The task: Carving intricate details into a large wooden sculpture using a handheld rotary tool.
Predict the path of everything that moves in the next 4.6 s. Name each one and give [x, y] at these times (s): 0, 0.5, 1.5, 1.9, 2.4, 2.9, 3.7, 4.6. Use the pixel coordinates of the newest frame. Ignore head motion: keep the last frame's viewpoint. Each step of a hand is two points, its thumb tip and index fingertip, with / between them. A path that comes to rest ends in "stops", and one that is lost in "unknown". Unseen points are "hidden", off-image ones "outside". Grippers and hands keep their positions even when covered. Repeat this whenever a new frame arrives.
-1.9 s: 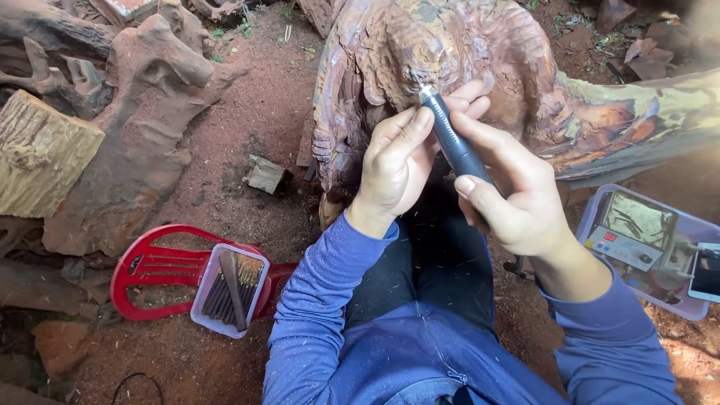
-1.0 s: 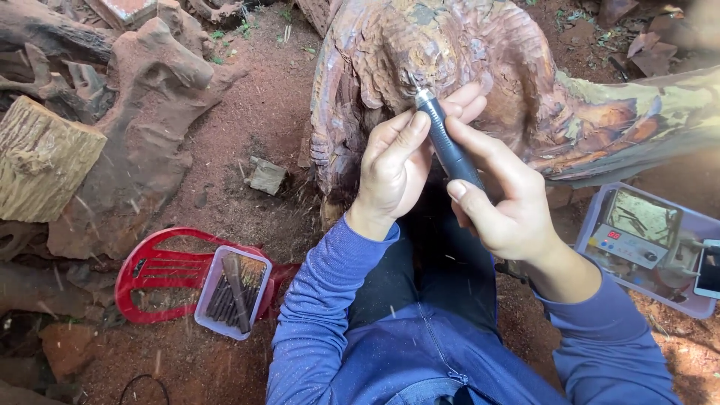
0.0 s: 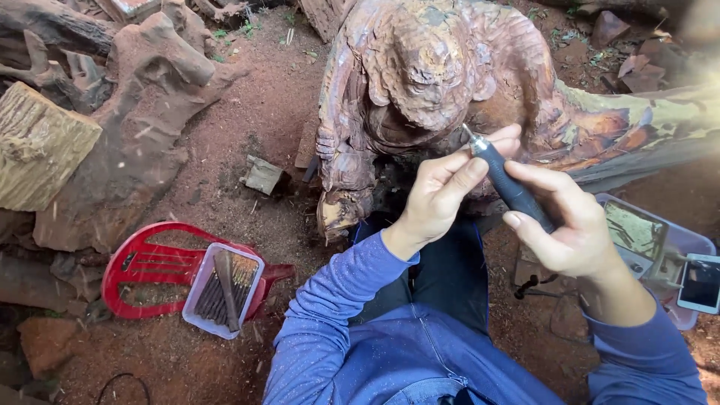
black handheld rotary carving tool: [509, 187] [477, 177] [440, 162] [441, 160] [458, 153] [472, 144] [506, 126] [495, 126]
left hand: [483, 164]/[511, 147] [466, 140]/[491, 141] [429, 132]/[464, 130] [430, 131]/[465, 131] [451, 117]/[480, 121] [469, 109]/[498, 118] [491, 95]/[526, 88] [472, 107]/[504, 93]
right hand: [514, 222]/[515, 169] [468, 200]/[487, 147] [436, 190]/[453, 138] [436, 195]/[453, 140] [448, 182]/[470, 128] [458, 176]/[482, 119] [498, 156]/[505, 102] [499, 164]/[500, 107]

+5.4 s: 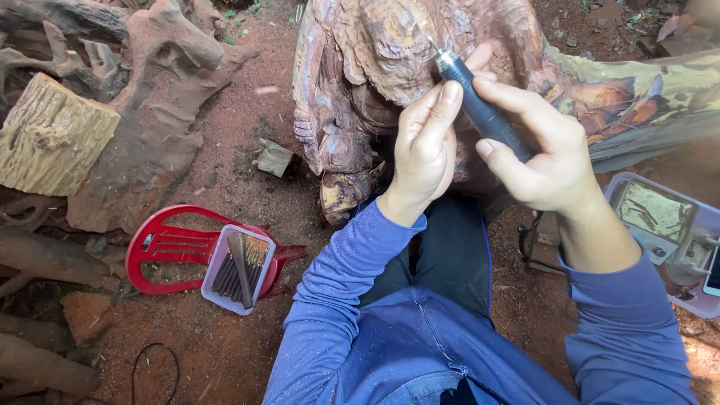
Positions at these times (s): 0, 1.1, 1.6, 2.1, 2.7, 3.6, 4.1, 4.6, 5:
black handheld rotary carving tool: [481, 109] [436, 135] [246, 277] [359, 184] [465, 134] [472, 123] stops
left hand: [454, 90]/[485, 66] [405, 126]/[429, 103] [237, 278]/[260, 249] [345, 181]/[368, 164] [450, 125]/[476, 99] [447, 112]/[470, 98] [448, 111]/[468, 89] stops
right hand: [489, 150]/[486, 88] [445, 170]/[432, 122] [301, 290]/[264, 274] [373, 218]/[363, 179] [458, 175]/[475, 123] [471, 151]/[475, 102] [469, 152]/[473, 102] stops

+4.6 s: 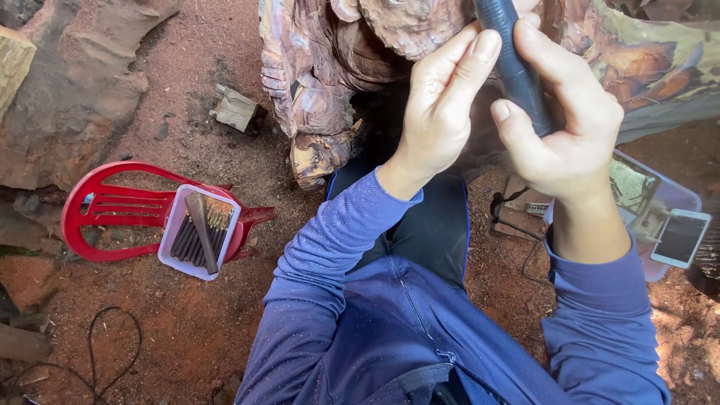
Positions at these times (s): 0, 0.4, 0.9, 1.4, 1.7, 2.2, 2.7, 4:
black handheld rotary carving tool: [514, 62] [511, 68] [510, 74] [505, 72] [499, 77] [452, 130] [447, 98] [488, 81]
left hand: [490, 48]/[517, 12] [488, 51]/[513, 20] [498, 49]/[536, 48] [488, 61]/[526, 35] [484, 64]/[523, 41] [441, 115]/[478, 90] [439, 83]/[477, 55] [476, 61]/[513, 42]
right hand: [502, 109]/[527, 36] [501, 114]/[523, 41] [488, 122]/[514, 61] [492, 121]/[516, 59] [488, 122]/[511, 64] [442, 176]/[472, 102] [426, 141]/[474, 73] [476, 124]/[492, 66]

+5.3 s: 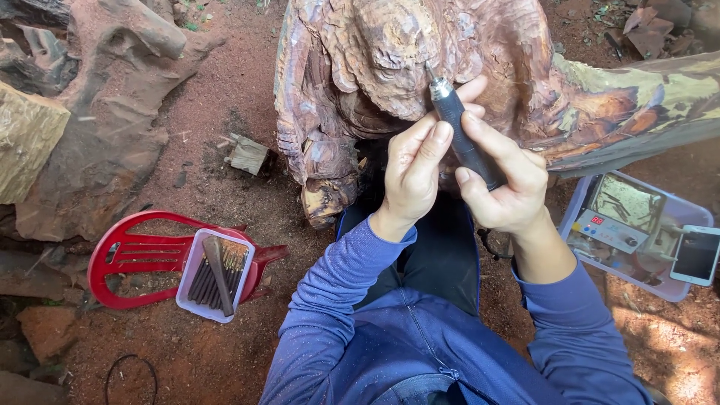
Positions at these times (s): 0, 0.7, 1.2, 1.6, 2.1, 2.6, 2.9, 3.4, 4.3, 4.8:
left hand: [448, 124]/[481, 109] [444, 133]/[474, 111] [452, 121]/[484, 112] [451, 121]/[481, 103] [453, 127]/[476, 96] [448, 121]/[480, 122] [442, 128]/[472, 109] [444, 131]/[473, 109] [442, 129]/[476, 111] [452, 133]/[485, 129]

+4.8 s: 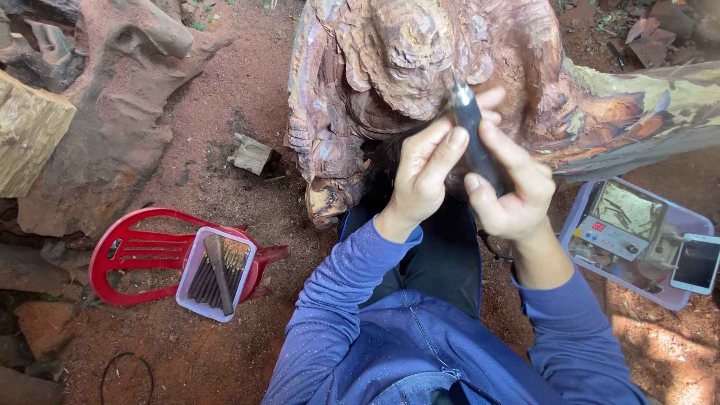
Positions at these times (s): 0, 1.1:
black handheld rotary carving tool: [475, 139] [392, 155]
left hand: [466, 129]/[499, 126] [379, 136]/[406, 145]
right hand: [468, 175]/[481, 126] [388, 187]/[413, 133]

